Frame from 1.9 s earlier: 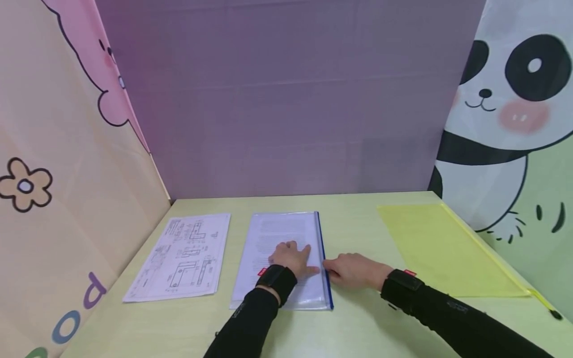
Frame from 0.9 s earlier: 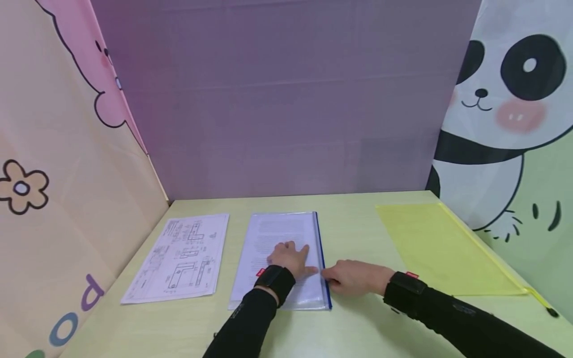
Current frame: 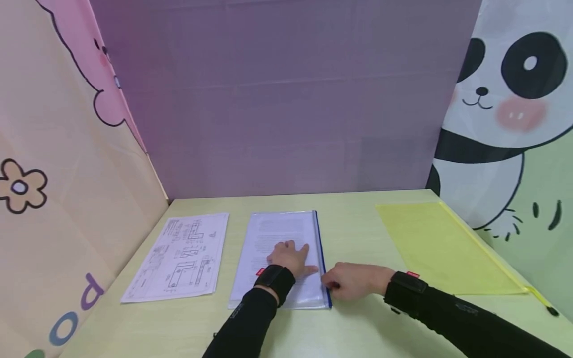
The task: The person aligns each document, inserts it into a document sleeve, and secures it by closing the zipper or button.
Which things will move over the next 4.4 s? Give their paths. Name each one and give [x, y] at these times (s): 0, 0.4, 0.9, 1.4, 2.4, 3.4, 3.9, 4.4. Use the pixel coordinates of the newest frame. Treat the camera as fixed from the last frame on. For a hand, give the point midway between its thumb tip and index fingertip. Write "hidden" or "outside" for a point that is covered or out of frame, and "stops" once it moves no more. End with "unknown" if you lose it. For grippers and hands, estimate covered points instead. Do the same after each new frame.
left hand: [313, 257] [313, 257] [312, 256] [312, 256] [314, 257] [300, 258] [293, 261] [298, 260]
right hand: [332, 293] [334, 293] [334, 293] [335, 294] [340, 306] [320, 266] [310, 278] [343, 251]

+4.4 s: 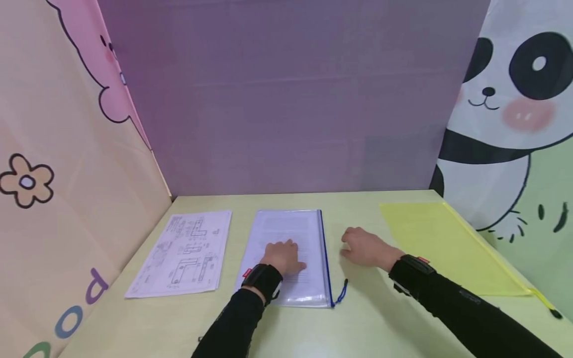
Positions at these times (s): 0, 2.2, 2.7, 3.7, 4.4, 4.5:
clear document sleeve with blue zipper: [286, 256] [270, 254] [262, 254] stops
yellow zippered document sleeve: [446, 246] hidden [379, 239] [349, 234] [317, 247] [316, 247]
left hand: [300, 258] [293, 258] [286, 259] [303, 247] [329, 261] [333, 262]

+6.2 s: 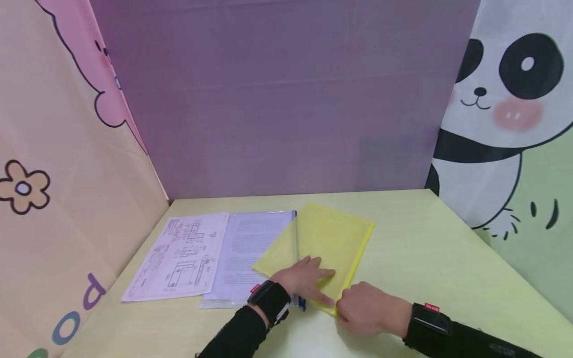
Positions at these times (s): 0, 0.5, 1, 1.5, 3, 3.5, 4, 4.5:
right hand: [346, 317] [342, 315] [335, 307] [338, 305] [348, 289] [347, 286] stops

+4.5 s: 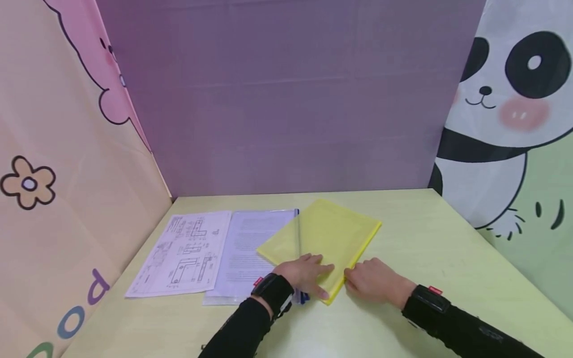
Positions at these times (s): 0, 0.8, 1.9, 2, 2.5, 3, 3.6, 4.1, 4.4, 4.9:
right hand: [352, 283] [355, 277] [360, 270] [360, 269] [362, 268] [364, 263] [368, 258] [369, 254] stops

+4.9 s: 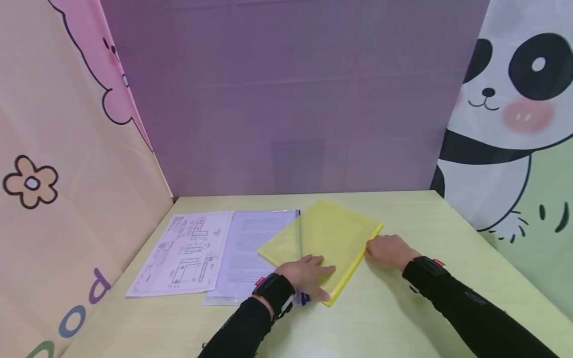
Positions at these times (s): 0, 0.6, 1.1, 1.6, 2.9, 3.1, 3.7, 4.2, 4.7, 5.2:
right hand: [373, 254] [376, 249] [377, 247] [380, 243] [392, 237] [397, 238] [400, 239] [358, 235] [344, 257] [344, 258]

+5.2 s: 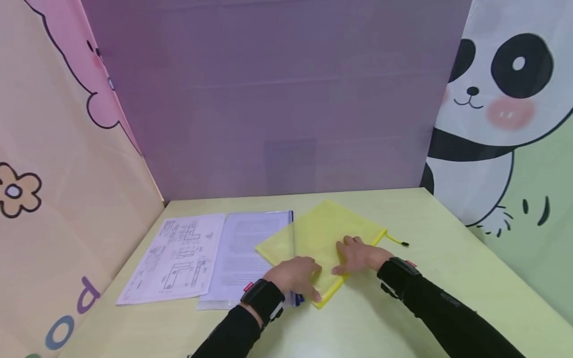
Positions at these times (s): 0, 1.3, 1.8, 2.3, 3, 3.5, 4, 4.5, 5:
white technical drawing sheet: [178, 257] [178, 257] [180, 258] [180, 257] [183, 234] [185, 214] [225, 177] [270, 172] [292, 176]
left hand: [321, 282] [160, 261] [155, 275] [157, 272] unknown
right hand: [337, 257] [335, 257] [335, 257] [336, 256] [335, 257] [336, 257] [337, 259] [320, 236] [312, 200]

